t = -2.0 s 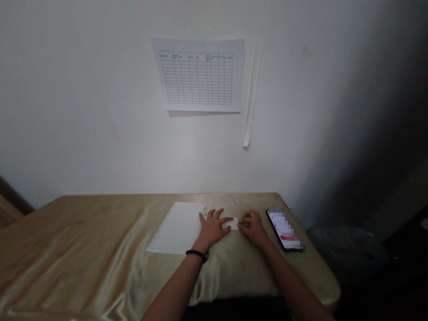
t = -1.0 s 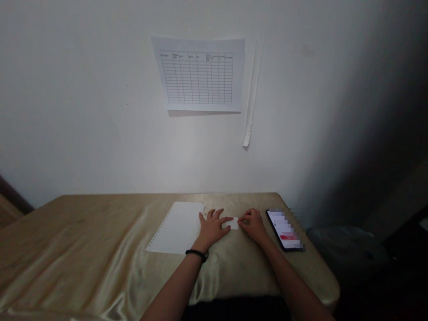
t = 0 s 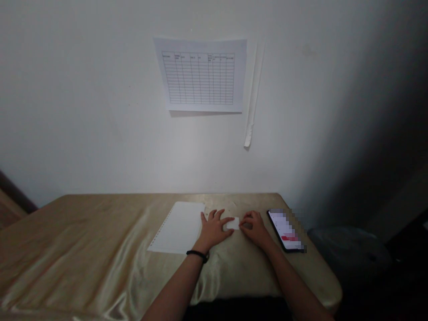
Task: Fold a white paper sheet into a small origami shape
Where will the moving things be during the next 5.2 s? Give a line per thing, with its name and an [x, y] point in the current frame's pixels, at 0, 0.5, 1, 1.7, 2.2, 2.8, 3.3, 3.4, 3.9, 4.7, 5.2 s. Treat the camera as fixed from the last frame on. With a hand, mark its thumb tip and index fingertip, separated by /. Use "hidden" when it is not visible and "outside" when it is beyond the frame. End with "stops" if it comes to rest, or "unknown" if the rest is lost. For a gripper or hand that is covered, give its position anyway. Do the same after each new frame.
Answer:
left hand: [233, 232]/[234, 219] [230, 227]/[233, 217] [230, 224]/[231, 220] [233, 229]/[235, 220] [233, 232]/[235, 220] [231, 223]/[234, 219] [233, 220]/[234, 217] [233, 219]/[233, 218] [232, 218]/[232, 218] [224, 212]/[225, 213] [225, 217]/[230, 216]
right hand: [243, 227]/[240, 225] [244, 224]/[238, 219] [243, 224]/[235, 217] [241, 226]/[236, 222] [239, 228]/[235, 222] [240, 222]/[236, 220] [240, 219]/[238, 219] [240, 220]/[238, 219] [239, 219]/[238, 219] [247, 212]/[246, 213] [246, 215]/[244, 213]

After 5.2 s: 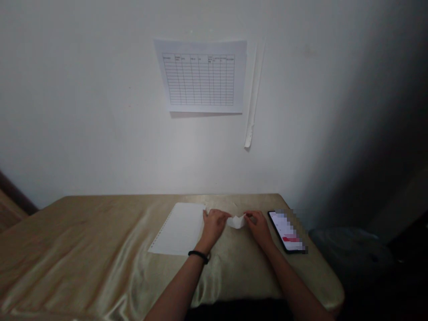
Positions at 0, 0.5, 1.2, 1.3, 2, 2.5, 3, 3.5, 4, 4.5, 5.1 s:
left hand: [225, 218]/[231, 216] [224, 218]/[227, 218] [221, 218]/[224, 218] [222, 218]/[225, 217] [231, 222]/[227, 220] [231, 222]/[226, 221] [230, 223]/[231, 218] [233, 229]/[234, 228] [235, 234]/[237, 224] stops
right hand: [246, 216]/[244, 213] [246, 219]/[245, 218] [249, 220]/[249, 220] [249, 220]/[248, 219] [241, 222]/[241, 220] [241, 223]/[238, 214] [241, 224]/[238, 222] [243, 222]/[241, 219] [241, 221]/[238, 217] [245, 224]/[242, 223] [242, 228]/[241, 228]

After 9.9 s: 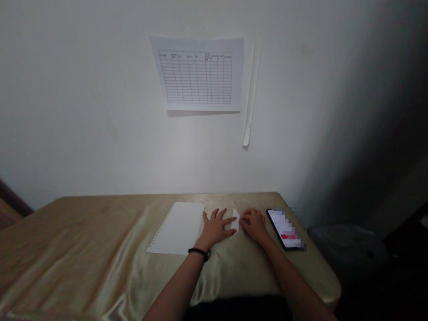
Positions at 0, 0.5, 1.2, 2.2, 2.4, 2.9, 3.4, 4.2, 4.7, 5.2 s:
left hand: [237, 233]/[236, 219] [237, 232]/[236, 219] [236, 232]/[236, 219] [236, 232]/[236, 218] [237, 232]/[236, 218] [232, 229]/[236, 219] [231, 227]/[232, 224] [231, 228]/[232, 224] [231, 228]/[231, 224] [229, 225]/[231, 219]
right hand: [242, 221]/[240, 221] [241, 223]/[240, 223] [241, 230]/[241, 230] [242, 220]/[241, 219] [242, 217]/[241, 215] [242, 220]/[239, 216] [241, 221]/[241, 221] [245, 215]/[244, 214] [244, 215]/[243, 215] [238, 222]/[238, 221]

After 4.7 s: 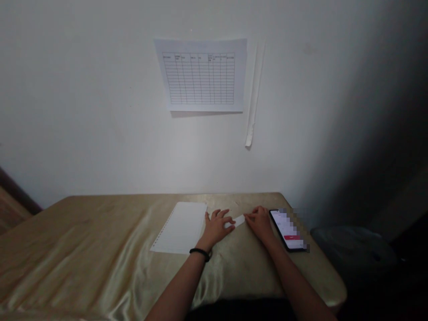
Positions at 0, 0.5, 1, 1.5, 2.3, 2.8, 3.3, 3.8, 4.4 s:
left hand: [233, 228]/[234, 224] [231, 225]/[233, 219] [224, 221]/[225, 220] [219, 219]/[224, 214] [224, 217]/[226, 212] [232, 222]/[233, 220] [230, 218]/[231, 218] [231, 218]/[232, 216] [237, 221]/[235, 219]
right hand: [247, 216]/[246, 216] [241, 222]/[240, 222] [241, 222]/[242, 222] [241, 222]/[242, 222] [244, 223]/[242, 217] [244, 224]/[240, 218] [250, 223]/[241, 215] [241, 222]/[239, 216] [241, 217]/[238, 215]

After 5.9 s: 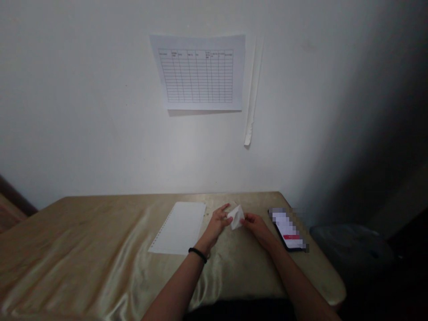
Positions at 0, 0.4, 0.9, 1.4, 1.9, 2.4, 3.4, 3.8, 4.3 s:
small folded white origami paper: [236, 217] [237, 216] [237, 216] [237, 215] [237, 216] [236, 215] [235, 217] [246, 204] [272, 195]
left hand: [234, 218]/[234, 220] [235, 220]/[233, 222] [235, 219]/[234, 221] [234, 223]/[232, 219] [231, 222]/[232, 214] [223, 215]/[224, 213] [219, 214]/[221, 214] [220, 214]/[221, 208] [222, 218]/[219, 206]
right hand: [241, 220]/[237, 222] [240, 222]/[236, 222] [241, 221]/[236, 219] [245, 213]/[243, 206] [247, 214]/[245, 211] [249, 214]/[247, 211] [250, 216]/[248, 216] [259, 206]/[257, 204] [284, 202]/[284, 201]

